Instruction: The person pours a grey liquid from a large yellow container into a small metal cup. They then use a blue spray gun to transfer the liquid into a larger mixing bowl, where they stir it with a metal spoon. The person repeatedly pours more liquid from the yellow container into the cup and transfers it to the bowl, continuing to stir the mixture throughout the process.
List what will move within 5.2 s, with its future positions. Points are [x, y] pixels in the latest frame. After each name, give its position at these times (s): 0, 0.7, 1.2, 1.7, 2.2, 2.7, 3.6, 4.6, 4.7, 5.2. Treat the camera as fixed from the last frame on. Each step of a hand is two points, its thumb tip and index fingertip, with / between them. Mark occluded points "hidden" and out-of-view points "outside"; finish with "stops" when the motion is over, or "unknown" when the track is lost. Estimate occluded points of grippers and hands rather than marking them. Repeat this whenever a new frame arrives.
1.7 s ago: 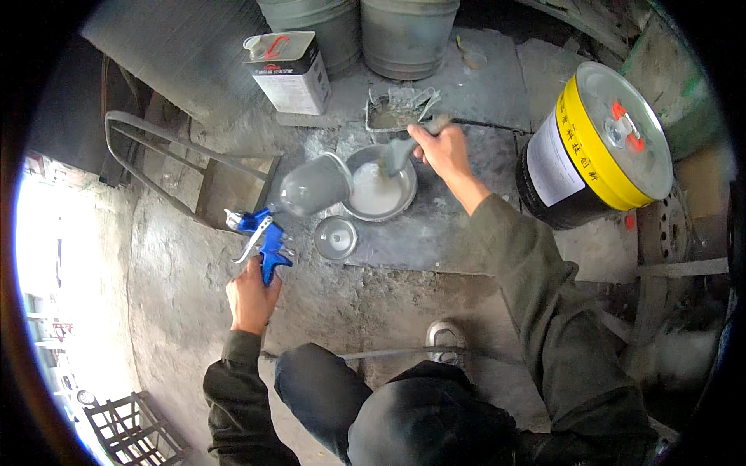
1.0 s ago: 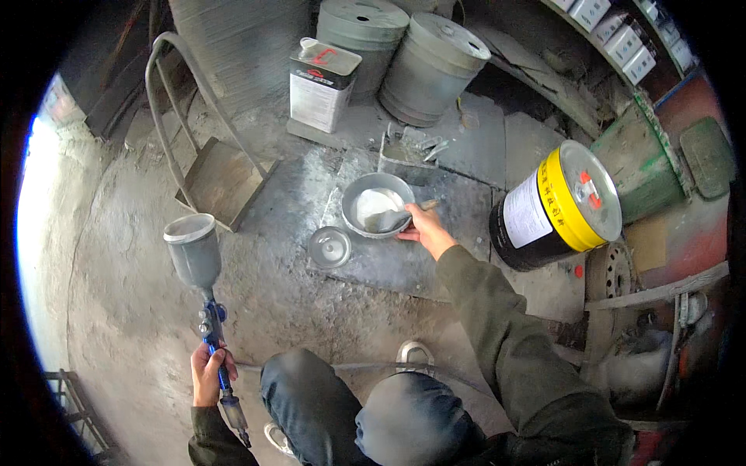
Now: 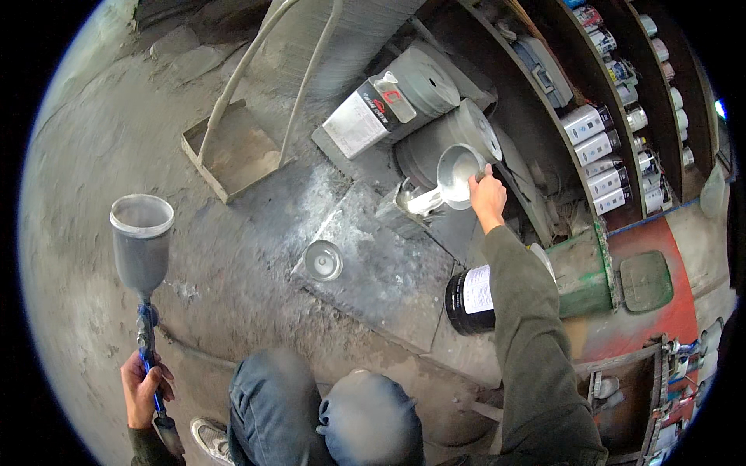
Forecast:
blue spray gun with grey cup: [147, 312] [154, 246] [146, 266] [285, 280] [312, 318] [305, 340] [292, 366] stops
round metal mixing bowl: [462, 176] [432, 236] [376, 259] [381, 251] stops
paint brush with wooden handle: [476, 181] [448, 255] [389, 279] [397, 261] stops
large yellow and black drum: [484, 294] [484, 294] [484, 294] [484, 294] [495, 289] [500, 309] [434, 325] [430, 328] [430, 327] [438, 326]
left hand: [156, 367]/[155, 363] [145, 311]/[148, 305] [139, 330]/[139, 319] [258, 318]/[260, 317] [277, 340]/[273, 337] [278, 354]/[271, 355] [263, 378]/[257, 381] [266, 378]/[259, 380] stops
right hand: [470, 179]/[488, 168] [456, 243]/[454, 254] [395, 270]/[388, 277] [537, 276]/[535, 272] [529, 266]/[525, 276] [527, 296]/[525, 307] [399, 335]/[391, 349] [389, 338]/[379, 351] [388, 337]/[379, 350] [410, 335]/[401, 350]

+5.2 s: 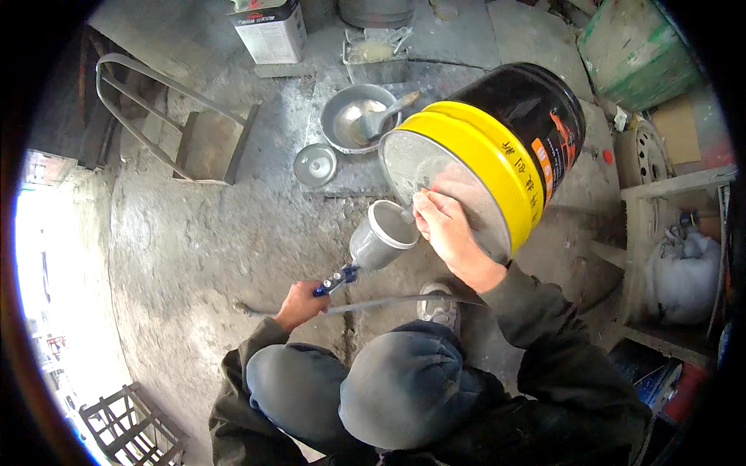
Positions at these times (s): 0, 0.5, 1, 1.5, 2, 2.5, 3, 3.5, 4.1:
blue spray gun with grey cup: [349, 273] [361, 260] [310, 273] [214, 303] [135, 258] [141, 249] [137, 238] [136, 230] [181, 197]
large yellow and black drum: [484, 160] [527, 124] [570, 87] [558, 85] stops
round grey cup lid: [315, 165] [315, 165] [315, 165] [315, 165] [316, 166] [316, 164] [316, 159] [263, 124] [107, 122]
left hand: [326, 300]/[323, 303] [336, 290]/[334, 290] [305, 308]/[304, 305] [224, 337]/[228, 335] [153, 308]/[153, 302] [161, 293]/[163, 289] [159, 278]/[162, 275] [160, 270]/[163, 269] [197, 248]/[204, 249]
right hand: [418, 195]/[415, 218] [533, 94]/[529, 112] [610, 38]/[603, 47] [453, 79]/[449, 52] [317, 190]/[344, 153] [318, 182]/[342, 142] [316, 171]/[342, 136] [277, 139]/[267, 97] [141, 125]/[99, 93]

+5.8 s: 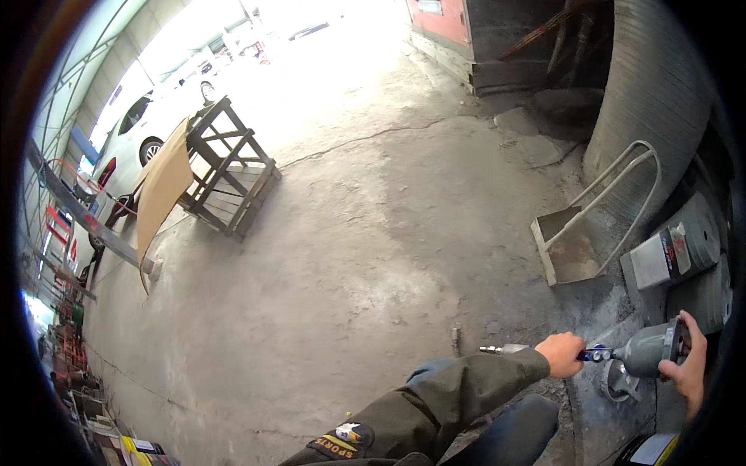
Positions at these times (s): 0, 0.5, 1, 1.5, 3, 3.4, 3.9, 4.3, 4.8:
blue spray gun with grey cup: [601, 353] [626, 324] [659, 348] [640, 430] [616, 450] [666, 418] hidden hidden hidden
round grey cup lid: [675, 346] [692, 280] [722, 307] [685, 385] [659, 415] hidden hidden hidden hidden
grey air hose with metal coupler: [457, 347] [457, 347] [457, 347] [486, 404] [588, 419] [595, 433] [629, 442] [628, 447] [591, 443]
left hand: [574, 364]/[572, 359] [606, 359]/[611, 342] [623, 409]/[644, 379] [481, 355]/[473, 353] [598, 341]/[595, 342] [588, 439]/[589, 426] [612, 442]/[612, 431] [619, 460]/[610, 462] outside
right hand: [662, 376]/[686, 319] [643, 342]/[644, 331] [651, 362]/[646, 364] [625, 442]/[625, 447] [606, 457]/[606, 460] [654, 426]/[651, 432] unknown

